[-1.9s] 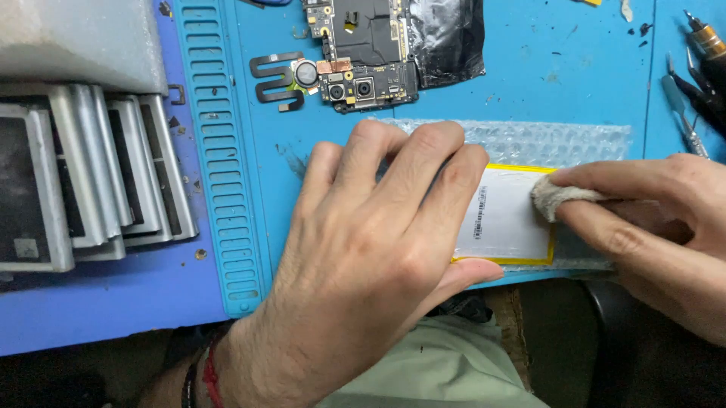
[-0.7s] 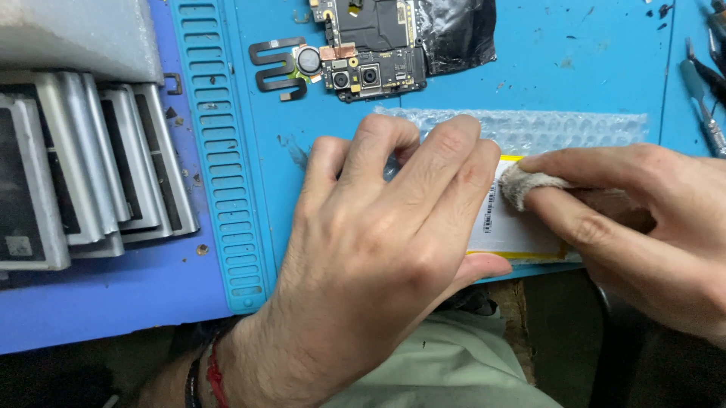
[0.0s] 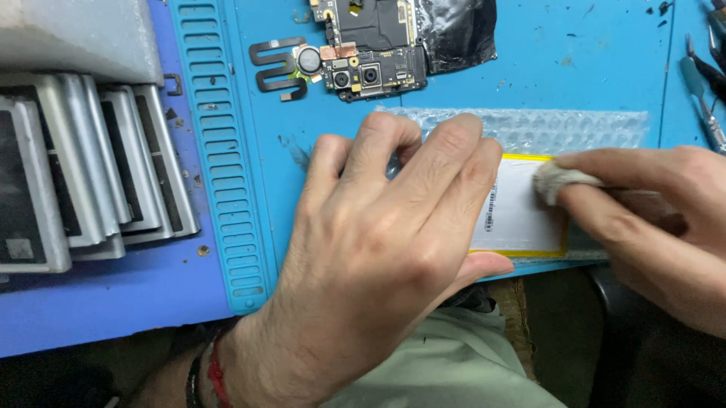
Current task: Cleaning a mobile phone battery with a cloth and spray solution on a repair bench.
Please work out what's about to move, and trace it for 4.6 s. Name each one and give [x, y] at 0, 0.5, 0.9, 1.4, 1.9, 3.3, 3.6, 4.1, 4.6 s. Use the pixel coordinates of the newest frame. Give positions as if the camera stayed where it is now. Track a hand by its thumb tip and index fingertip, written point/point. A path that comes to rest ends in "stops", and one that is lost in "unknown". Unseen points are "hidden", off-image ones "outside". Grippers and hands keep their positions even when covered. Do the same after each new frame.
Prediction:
dirty grey-white cloth: [558, 181] [556, 184] [530, 186] [519, 176] [500, 174] [552, 181] [517, 183] [516, 184] [529, 186]
left hand: [505, 275]/[477, 148] [504, 281]/[479, 154] [505, 277]/[473, 159] [510, 283]/[460, 142] [507, 281]/[457, 149] [509, 284]/[455, 157] [508, 285]/[459, 156] [509, 283]/[459, 152] [509, 291]/[459, 157]
right hand: [575, 208]/[539, 179] [572, 207]/[542, 179] [563, 219]/[515, 182] [540, 193]/[507, 179] [530, 212]/[502, 183] [565, 207]/[533, 171] [568, 218]/[526, 185] [564, 217]/[511, 180] [548, 205]/[503, 193]

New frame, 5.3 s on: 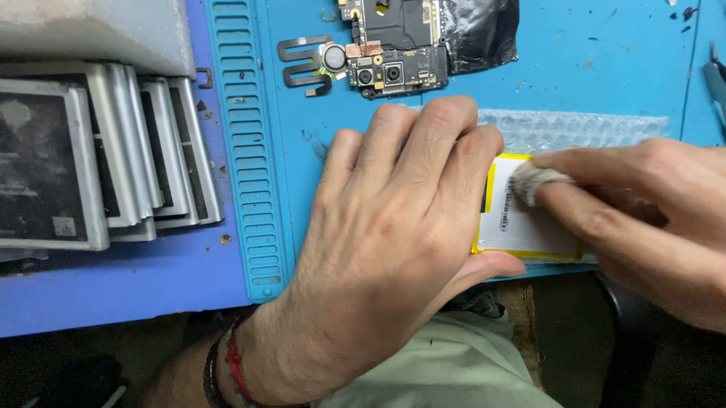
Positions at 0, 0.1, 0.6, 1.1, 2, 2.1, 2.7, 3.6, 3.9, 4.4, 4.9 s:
dirty grey-white cloth: [535, 181] [553, 183] [556, 183] [562, 179] [540, 176] [567, 179] [568, 173] [565, 176] [570, 177] [581, 182] [579, 185]
right hand: [581, 224]/[516, 181] [605, 226]/[538, 194] [603, 222]/[547, 188] [608, 232]/[545, 187] [595, 228]/[543, 182] [625, 223]/[554, 182] [600, 229]/[543, 181] [601, 212]/[548, 184] [621, 213]/[558, 181] [631, 223]/[564, 182] [628, 225]/[568, 189]

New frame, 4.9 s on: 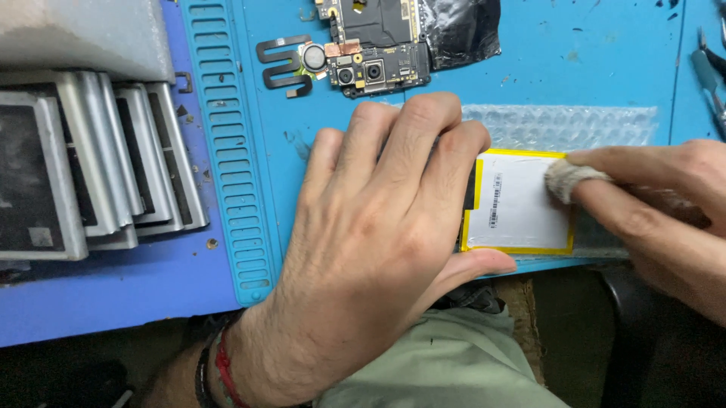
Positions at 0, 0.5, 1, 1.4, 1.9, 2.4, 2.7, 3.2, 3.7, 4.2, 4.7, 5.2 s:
dirty grey-white cloth: [569, 179] [571, 173] [569, 173] [545, 174] [566, 178] [588, 176] [564, 170] [563, 177] [568, 175] [575, 175] [584, 184] [586, 196]
left hand: [518, 278]/[462, 145] [521, 279]/[464, 140] [517, 282]/[467, 142] [520, 280]/[468, 143] [527, 277]/[467, 141] [525, 281]/[466, 144] [525, 279]/[467, 144] [522, 276]/[466, 144] [529, 276]/[469, 144] [525, 276]/[465, 148] [527, 278]/[466, 140] [533, 278]/[470, 142]
right hand: [620, 218]/[558, 183] [621, 218]/[557, 177] [613, 223]/[554, 182] [584, 214]/[528, 174] [573, 194]/[551, 181] [653, 213]/[575, 179] [575, 184]/[556, 208] [642, 232]/[579, 183] [602, 228]/[553, 171] [619, 221]/[567, 177] [626, 222]/[573, 183] [610, 226]/[564, 195]

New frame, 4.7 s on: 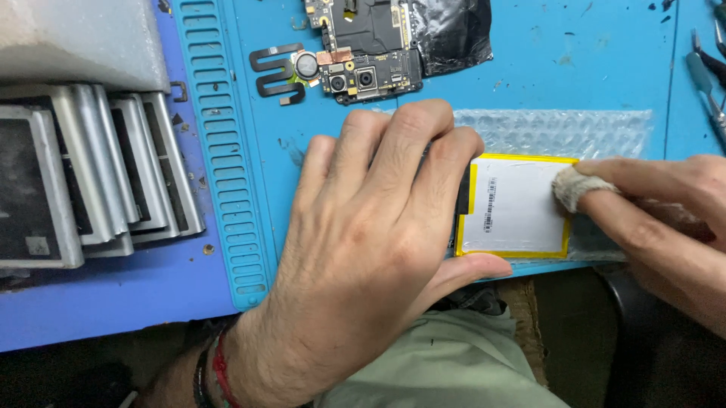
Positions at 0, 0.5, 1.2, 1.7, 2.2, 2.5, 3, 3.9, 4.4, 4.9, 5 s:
dirty grey-white cloth: [579, 187] [581, 198] [546, 203] [540, 205] [539, 194] [554, 192] [496, 203] [538, 179] [535, 182] [683, 284] [706, 297]
left hand: [520, 282]/[457, 147] [526, 283]/[461, 149] [514, 282]/[456, 152] [512, 278]/[458, 150] [510, 278]/[452, 150] [508, 278]/[453, 151] [508, 270]/[452, 151] [511, 277]/[451, 161] [507, 278]/[454, 159] [524, 296]/[477, 153] [530, 310]/[482, 141]
right hand: [621, 225]/[567, 187] [605, 229]/[559, 198] [551, 216]/[530, 226] [574, 238]/[531, 197] [566, 226]/[527, 189] [574, 226]/[543, 191] [549, 236]/[506, 210] [591, 203]/[533, 184] [586, 204]/[533, 185] [692, 291]/[677, 295] outside/[659, 318]

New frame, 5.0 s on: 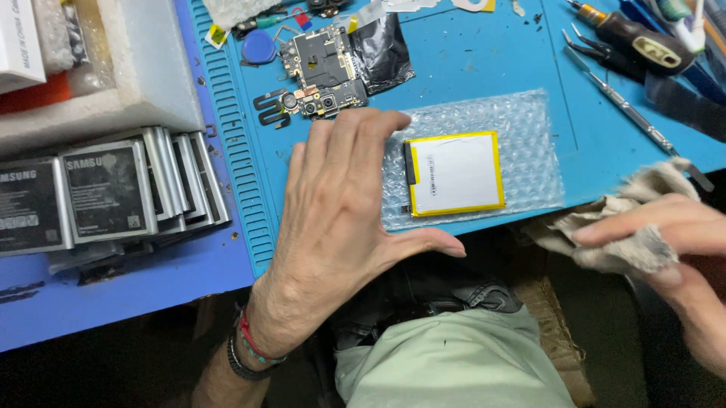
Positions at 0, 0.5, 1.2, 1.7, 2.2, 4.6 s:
dirty grey-white cloth: [624, 227] [599, 351] [537, 369] [476, 397] [462, 292] [448, 302]
left hand: [468, 247]/[401, 127] outside/[606, 302] [553, 355]/[534, 305] [458, 387]/[480, 354] [426, 281]/[472, 253] [407, 279]/[461, 256]
right hand: [646, 257]/[601, 255] [668, 349]/[617, 345] outside unknown

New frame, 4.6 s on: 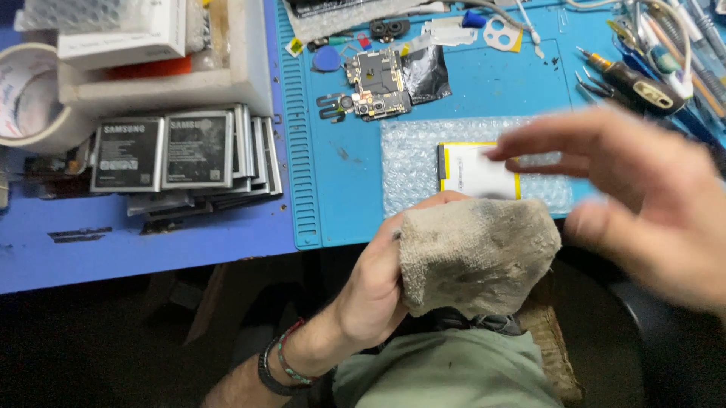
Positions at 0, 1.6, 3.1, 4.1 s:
dirty grey-white cloth: [476, 256] [565, 143] [485, 161] [505, 157]
left hand: [446, 229]/[488, 224] [473, 218]/[441, 116] [465, 222]/[429, 136] [466, 227]/[432, 140]
right hand: [559, 195]/[518, 127] [540, 183]/[516, 144] [511, 177]/[468, 154] [539, 179]/[486, 150]

